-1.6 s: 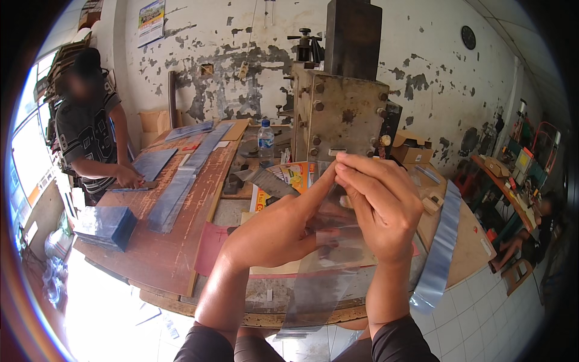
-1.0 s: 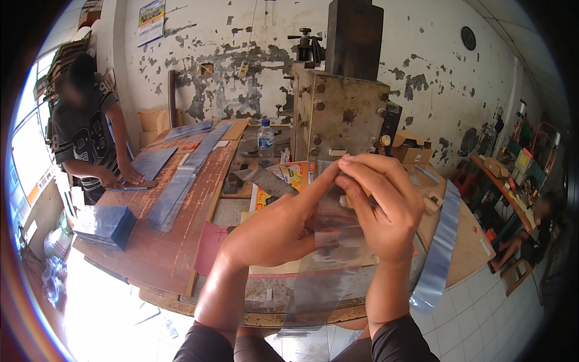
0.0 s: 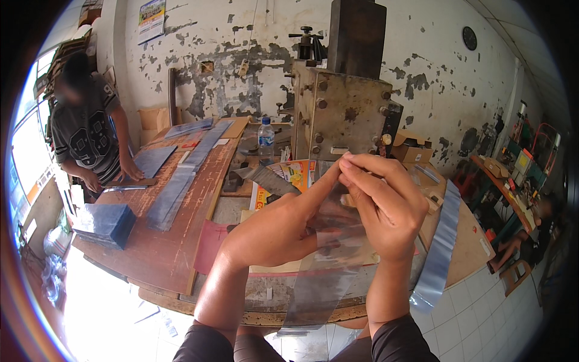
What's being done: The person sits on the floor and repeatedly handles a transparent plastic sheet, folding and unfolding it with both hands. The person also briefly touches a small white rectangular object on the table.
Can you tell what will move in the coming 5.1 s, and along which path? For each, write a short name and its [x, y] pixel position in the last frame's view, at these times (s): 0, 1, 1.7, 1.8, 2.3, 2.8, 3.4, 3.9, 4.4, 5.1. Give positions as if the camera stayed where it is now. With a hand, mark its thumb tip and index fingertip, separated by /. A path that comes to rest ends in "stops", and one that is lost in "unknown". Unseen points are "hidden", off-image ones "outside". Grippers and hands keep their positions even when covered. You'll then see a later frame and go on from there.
left hand: [327, 239]/[327, 165] [330, 240]/[331, 166] [312, 238]/[329, 158] [313, 238]/[330, 160] [315, 238]/[332, 162] [312, 239]/[333, 159] [309, 239]/[334, 156] [321, 234]/[340, 155] [312, 237]/[343, 154] [317, 237]/[352, 161]
right hand: [346, 181]/[347, 161] [346, 180]/[348, 168] [345, 180]/[347, 165] [345, 181]/[346, 168] [345, 179]/[350, 169] [346, 182]/[349, 167] [345, 184]/[348, 170] [347, 183]/[353, 172] [361, 179]/[355, 173] [365, 179]/[354, 179]

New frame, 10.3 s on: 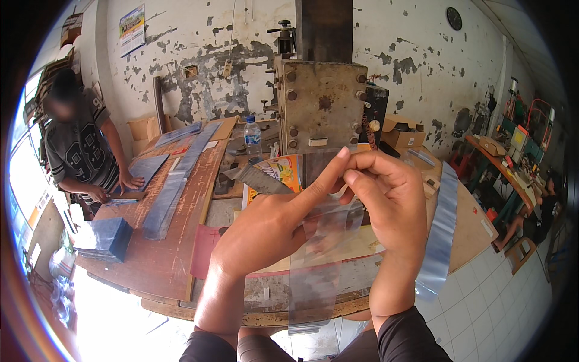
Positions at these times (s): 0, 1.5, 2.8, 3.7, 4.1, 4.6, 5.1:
left hand: [301, 229]/[335, 154] [309, 235]/[339, 166] [305, 236]/[333, 166] [308, 241]/[327, 151] [307, 239]/[321, 153] [312, 231]/[316, 147] [317, 228]/[324, 159]
right hand: [348, 171]/[336, 166] [337, 173]/[339, 172] [339, 173]/[332, 145] [335, 178]/[343, 168] [336, 183]/[343, 181] [339, 183]/[340, 177] [333, 184]/[335, 180]

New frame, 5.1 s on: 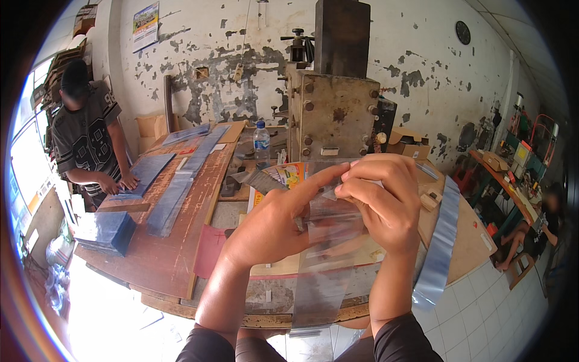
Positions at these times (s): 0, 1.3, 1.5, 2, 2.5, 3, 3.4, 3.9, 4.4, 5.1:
transparent plastic sheet strip: [327, 246] [323, 239] [321, 237] [320, 238] [313, 237] [323, 241] [321, 241] [313, 238] [321, 249] [326, 248]
left hand: [325, 233]/[335, 168] [318, 235]/[320, 149] [317, 231]/[314, 145] [318, 233]/[329, 162] [309, 217]/[315, 152] [301, 228]/[341, 174] [300, 225]/[307, 125] [299, 224]/[314, 133] [298, 235]/[351, 204] [306, 236]/[345, 202]
right hand: [343, 192]/[345, 188] [343, 236]/[357, 207] [353, 196]/[379, 155] [331, 236]/[344, 193] [338, 264]/[330, 255] [345, 191]/[361, 143] [343, 190]/[353, 156] [333, 252]/[338, 218] [350, 183]/[356, 162] [355, 182]/[357, 170]

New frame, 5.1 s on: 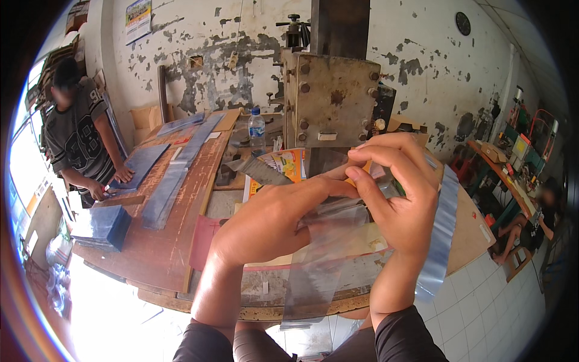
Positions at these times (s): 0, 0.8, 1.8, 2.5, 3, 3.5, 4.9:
transparent plastic sheet strip: [325, 240] [325, 243] [327, 242] [319, 233] [318, 224] stops
left hand: [303, 226]/[344, 190] [323, 230]/[350, 195] [320, 231]/[352, 196] [311, 223]/[339, 188] [302, 214]/[325, 158] [297, 213]/[326, 155] [307, 219]/[334, 144]
right hand: [355, 169]/[358, 156] [356, 172]/[354, 152] [353, 174]/[358, 157] [380, 162]/[383, 147] [380, 157]/[388, 127] [378, 156]/[387, 125] [368, 158]/[377, 117]

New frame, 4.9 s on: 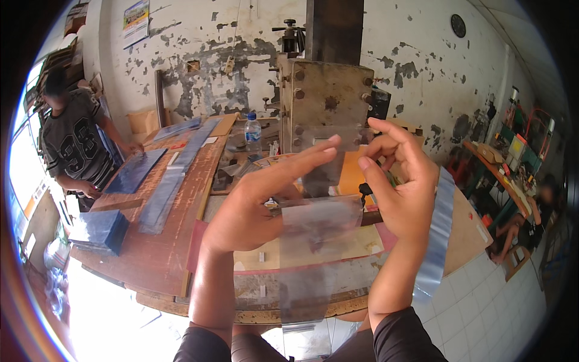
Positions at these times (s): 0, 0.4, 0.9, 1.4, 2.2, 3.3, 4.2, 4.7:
transparent plastic sheet strip: [315, 230] [323, 239] stops
left hand: [303, 222]/[329, 149] [309, 227]/[347, 176] [307, 225]/[347, 181] [309, 228]/[345, 188] [309, 228]/[345, 194] [301, 233]/[323, 133] [304, 230]/[319, 129] [307, 231]/[318, 130]
right hand: [362, 162]/[371, 122] [345, 173]/[344, 145] [348, 166]/[350, 158] [350, 168]/[350, 161] [349, 173]/[350, 158] [357, 164]/[360, 153] [341, 173]/[348, 150] [343, 171]/[349, 150]

